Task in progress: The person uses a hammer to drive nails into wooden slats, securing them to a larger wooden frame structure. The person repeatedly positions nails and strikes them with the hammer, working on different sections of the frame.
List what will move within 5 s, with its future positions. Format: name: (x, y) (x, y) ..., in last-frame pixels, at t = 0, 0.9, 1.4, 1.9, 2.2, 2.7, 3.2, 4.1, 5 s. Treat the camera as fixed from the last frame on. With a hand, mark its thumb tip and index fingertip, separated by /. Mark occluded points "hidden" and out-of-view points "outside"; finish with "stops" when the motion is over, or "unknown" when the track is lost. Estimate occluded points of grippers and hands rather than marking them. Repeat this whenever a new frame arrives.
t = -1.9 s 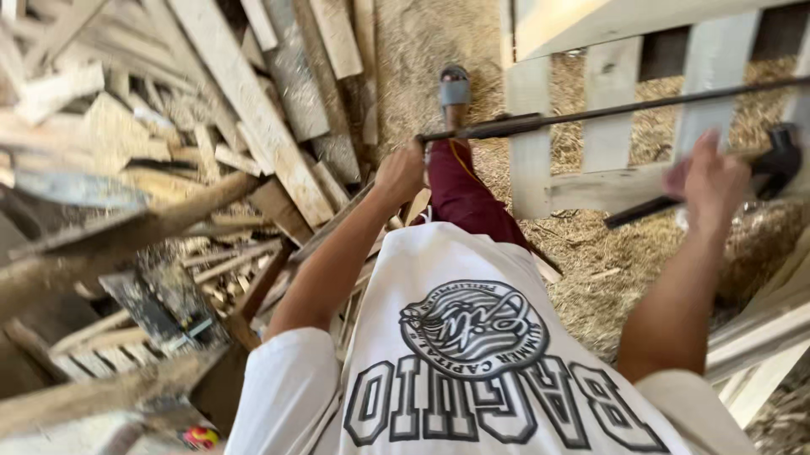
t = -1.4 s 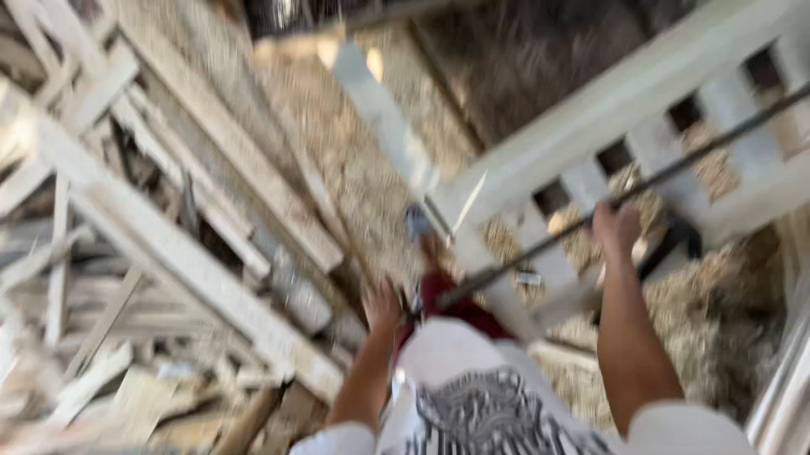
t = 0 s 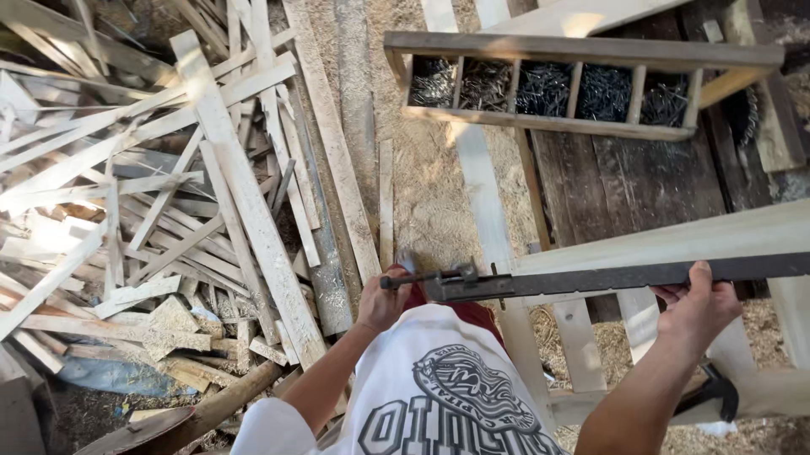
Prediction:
long metal bar clamp: (633, 277) outside outside outside outside outside outside outside outside
wooden compartment nail box: (557, 86) (557, 86) (557, 86) (557, 86) (557, 86) (551, 95) (509, 138) (463, 144) (463, 144)
left hand: (407, 286)/(402, 276) (325, 9)/(320, 0) (363, 54)/(363, 59) (369, 52)/(352, 55) (401, 23)/outside (421, 38)/(414, 31) (421, 41)/(412, 50) (425, 38)/(406, 45) (409, 33)/(405, 41)
right hand: (700, 263)/(690, 262) outside outside outside outside (536, 55)/(523, 59) (498, 94)/(496, 107) (360, 54)/(359, 60) (351, 49)/(342, 59)

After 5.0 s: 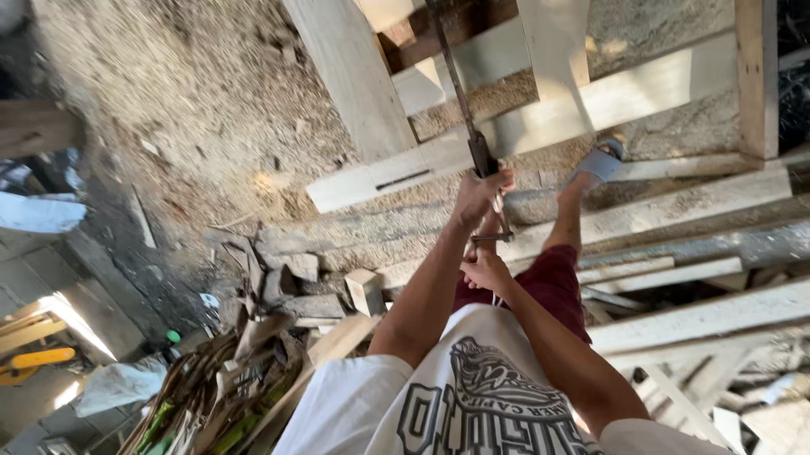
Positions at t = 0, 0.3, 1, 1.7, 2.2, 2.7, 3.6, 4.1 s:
long metal bar clamp: (464, 111) (467, 112) (467, 123) (444, 28) stops
black-handled claw hammer: hidden hidden hidden hidden hidden hidden outside (726, 254)
left hand: (510, 174)/(510, 176) (512, 175)/(511, 163) (511, 175)/(514, 169) (466, 213)/(465, 215) (748, 117)/(723, 133) (764, 59)/(735, 70) outside outside
right hand: (497, 241)/(506, 250) (504, 262)/(523, 263) (532, 203)/(537, 209) (755, 245)/(739, 245) outside outside outside (675, 275)/(676, 290)

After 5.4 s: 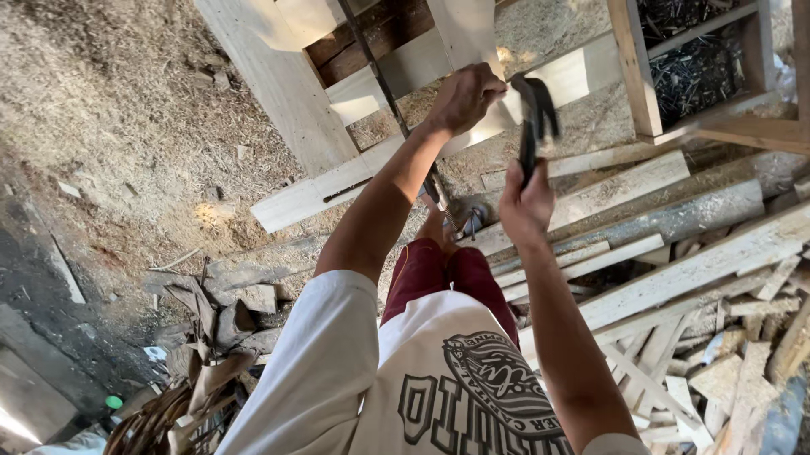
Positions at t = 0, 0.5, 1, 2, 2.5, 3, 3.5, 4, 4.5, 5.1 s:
black-handled claw hammer: (532, 126) (519, 157) (637, 165) (515, 142) (616, 132) (513, 151) (528, 160) (584, 186) (572, 231) (479, 163)
small metal nail: hidden hidden hidden hidden hidden hidden (491, 97) (472, 96) hidden hidden
right hand: (521, 160)/(523, 165) (520, 169)/(518, 180) (580, 188)/(552, 180) (505, 161)/(490, 178) (575, 151)/(536, 159) (503, 174)/(484, 193) (504, 190)/(488, 197) (513, 215)/(498, 205) (507, 208)/(479, 203) (469, 181)/(476, 192)

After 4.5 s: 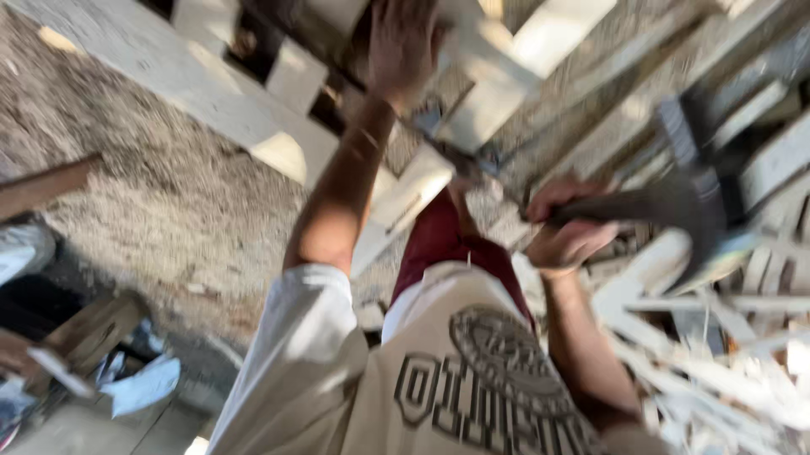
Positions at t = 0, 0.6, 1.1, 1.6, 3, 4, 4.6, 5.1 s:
black-handled claw hammer: (658, 202) (518, 144) (503, 146) (527, 148) (404, 284) (424, 294) (426, 295) (400, 251)
small metal nail: hidden hidden hidden hidden (389, 282) (392, 203) hidden hidden
left hand: (444, 40)/(441, 0) outside unknown
right hand: (571, 207)/(538, 205) (516, 168)/(526, 173) (508, 172)/(512, 182) (510, 172)/(504, 172) (382, 304)/(385, 309) (394, 322)/(390, 312) (387, 305)/(388, 297) (390, 272)/(389, 281)

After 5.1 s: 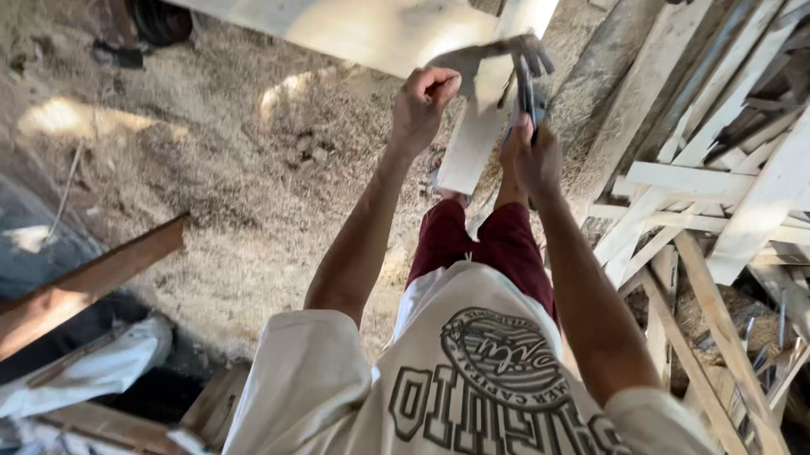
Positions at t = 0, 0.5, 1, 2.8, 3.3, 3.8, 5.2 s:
black-handled claw hammer: (526, 88) (537, 111) (701, 189) (506, 135) (497, 139) (498, 130) outside
small metal nail: (456, 78) (490, 76) (475, 85) hidden hidden hidden hidden
left hand: (456, 83)/(457, 85) (485, 79)/(484, 79) (430, 47)/(398, 1) unknown
right hand: (522, 120)/(520, 144) (533, 156)/(525, 174) (590, 203)/(558, 197) (502, 160)/(504, 174) (495, 161)/(496, 176) (490, 146)/(487, 170) outside

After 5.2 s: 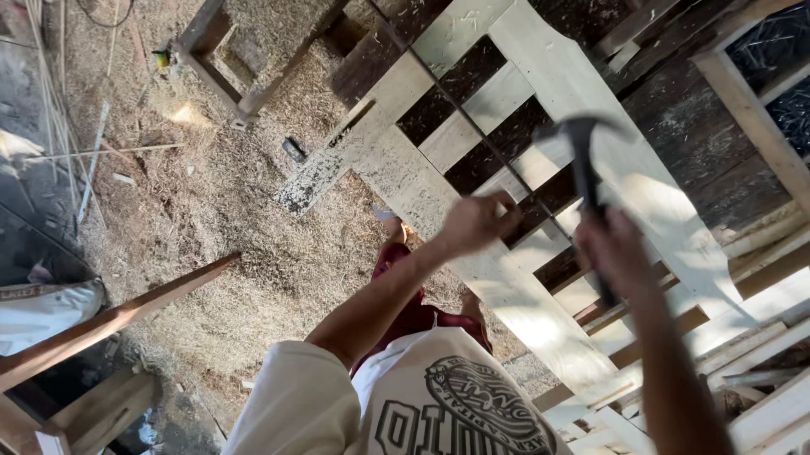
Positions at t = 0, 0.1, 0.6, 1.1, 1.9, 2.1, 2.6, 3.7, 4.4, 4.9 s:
black-handled claw hammer: (586, 183) (660, 109) (652, 45) (604, 108) (594, 17) (664, 74) (545, 31) (565, 50) (552, 36) (552, 34)
left hand: (511, 219)/(508, 213) (474, 177)/(471, 174) (446, 162)/(445, 161) outside (495, 12)/outside (471, 12)/outside (469, 0)/outside (504, 14)/(496, 11) (460, 46)/(457, 12) (456, 42)/(452, 5)
right hand: (581, 217)/(585, 227) (645, 151)/(644, 156) (648, 60)/(645, 91) (572, 153)/(581, 159) (562, 54)/(574, 53) (598, 75)/(589, 67) (546, 74)/(566, 67) (538, 90)/(547, 103) (539, 76)/(548, 95) (532, 78)/(549, 81)

